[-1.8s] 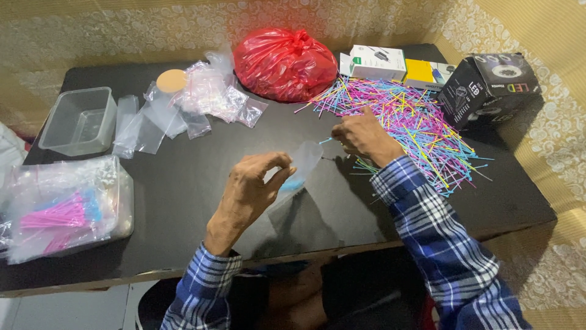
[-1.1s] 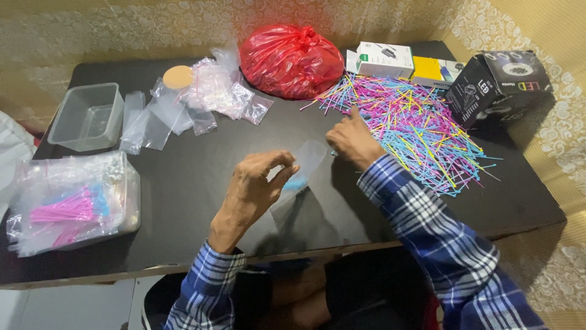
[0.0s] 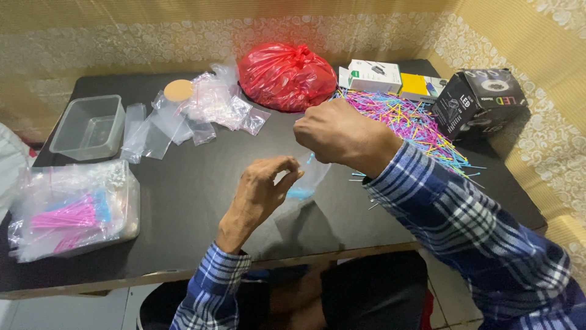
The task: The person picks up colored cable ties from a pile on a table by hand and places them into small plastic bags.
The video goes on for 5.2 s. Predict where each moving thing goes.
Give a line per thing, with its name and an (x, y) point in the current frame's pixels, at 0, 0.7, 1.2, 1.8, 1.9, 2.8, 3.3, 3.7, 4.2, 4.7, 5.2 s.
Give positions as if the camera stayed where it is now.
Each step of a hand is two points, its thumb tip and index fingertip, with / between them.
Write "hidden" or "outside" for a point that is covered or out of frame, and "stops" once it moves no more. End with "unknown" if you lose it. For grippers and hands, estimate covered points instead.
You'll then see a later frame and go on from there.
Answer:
clear plastic bag with blue cable ties: (303, 183) (305, 182) (317, 177) (325, 169) (326, 169) (323, 170) (323, 171) (322, 171) (323, 175) (321, 179) (315, 182)
blue cable tie: hidden hidden hidden hidden hidden (413, 138) (419, 134) (422, 137) (408, 127) (337, 146) hidden
left hand: (300, 175)/(298, 177) (309, 172)/(307, 172) (312, 168)/(310, 168) (318, 164)/(316, 165) (318, 163)/(316, 165) (314, 163)/(312, 166) (315, 165)/(313, 167) (313, 166)/(312, 167) (314, 170)/(315, 171) stops
right hand: (323, 152)/(323, 146) (320, 159)/(313, 152) (340, 133)/(331, 134) (394, 149)/(392, 147) (401, 147)/(396, 142) (407, 146)/(405, 142) (410, 141)/(414, 135) (418, 139)/(422, 133) (384, 137)/(387, 129) (330, 157)/(328, 153) (326, 164)/(320, 161)

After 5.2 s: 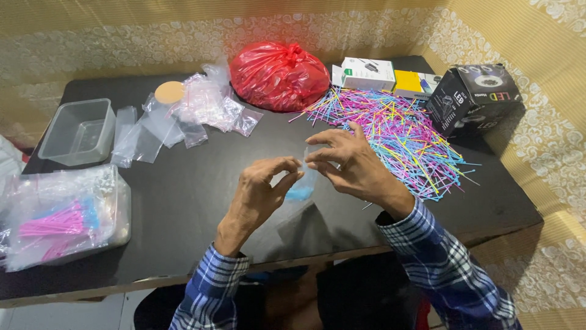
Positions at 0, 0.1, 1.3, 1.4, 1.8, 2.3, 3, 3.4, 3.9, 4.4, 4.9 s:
clear plastic bag with blue cable ties: (300, 185) (300, 186) (285, 168) (280, 165) (278, 163) (269, 162) (269, 163) (269, 164) (253, 165) (116, 191) (93, 206)
left hand: (299, 174)/(298, 176) (298, 173)/(298, 176) (278, 166)/(271, 154) (273, 162)/(265, 152) (271, 169)/(265, 161) (269, 168)/(262, 165) (264, 165)/(259, 164) (263, 167)/(261, 166) (243, 172)/(239, 170) (93, 210)/(78, 215) (76, 234)/(21, 241)
right hand: (312, 166)/(305, 164) (310, 169)/(304, 165) (289, 158)/(292, 151) (283, 168)/(286, 158) (278, 172)/(279, 166) (277, 175)/(278, 172) (274, 176)/(275, 173) (277, 180)/(280, 178) (273, 172)/(273, 167) (138, 177)/(145, 161) (111, 187)/(123, 172)

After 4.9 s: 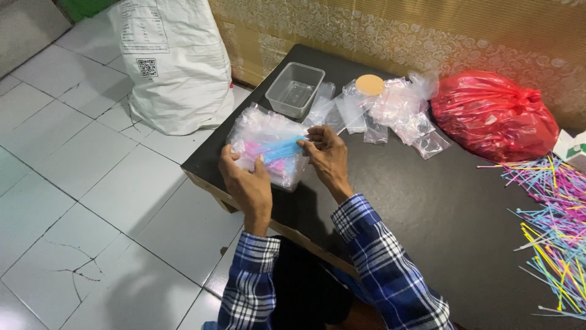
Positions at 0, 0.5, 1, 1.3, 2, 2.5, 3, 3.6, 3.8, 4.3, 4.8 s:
clear plastic bag with blue cable ties: (277, 147) (280, 145) (279, 145) (286, 146) (292, 144) stops
left hand: (258, 161)/(231, 147) (267, 158)/(261, 152) (265, 159)/(262, 154) (271, 157)/(269, 152) (347, 159)/(351, 151) (337, 150)/(338, 139) (336, 151)/(338, 142) (341, 157)/(346, 137) (345, 156)/(347, 136) (344, 160)/(345, 141) (343, 156)/(347, 130)
right hand: (298, 140)/(309, 131) (298, 140)/(311, 130) (301, 142)/(314, 133) (314, 140)/(322, 135) (350, 145)/(353, 135) (337, 144)/(336, 133) (344, 139)/(350, 129) (357, 139)/(356, 136) (363, 134)/(364, 130) (373, 128)/(377, 131) (363, 135)/(362, 131)

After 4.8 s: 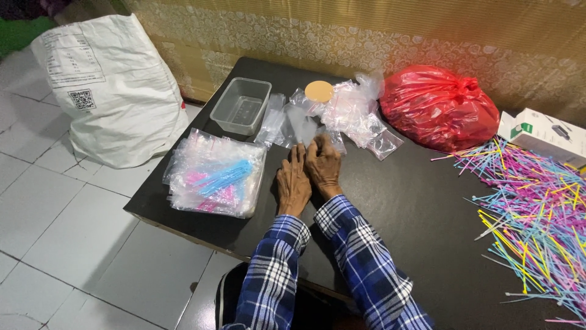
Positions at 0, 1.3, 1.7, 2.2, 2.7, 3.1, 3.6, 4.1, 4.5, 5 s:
empty clear plastic bag: (303, 126) (313, 137) (345, 143) (383, 155) (400, 172) (412, 174) (419, 173) (418, 189) (426, 195) (428, 186)
left hand: (300, 168)/(299, 142) (299, 138)/(302, 136) (330, 147)/(330, 143) (361, 157)/(363, 154) (382, 172)/(379, 166) (388, 172)/(391, 169) (404, 187)/(399, 171) (414, 181)/(403, 168) (429, 195)/(427, 195) (423, 172)/(424, 178)
right hand: (315, 145)/(314, 141) (327, 132)/(326, 128) (374, 142)/(367, 135) (407, 161)/(406, 155) (440, 169)/(435, 167) (451, 173)/(444, 168) (449, 175)/(444, 170) (442, 177)/(443, 177) (431, 178)/(429, 183) (447, 190)/(445, 174)

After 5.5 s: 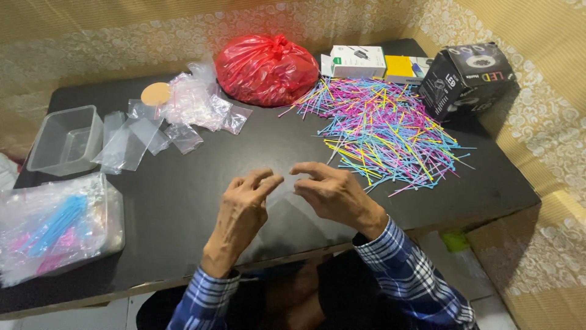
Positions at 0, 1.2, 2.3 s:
empty clear plastic bag: (287, 198) (300, 194) (297, 179)
left hand: (262, 187)/(281, 176) (284, 208)/(286, 206) (279, 191)/(275, 193)
right hand: (297, 188)/(297, 191) (318, 197)/(310, 198) (337, 154)/(340, 148)

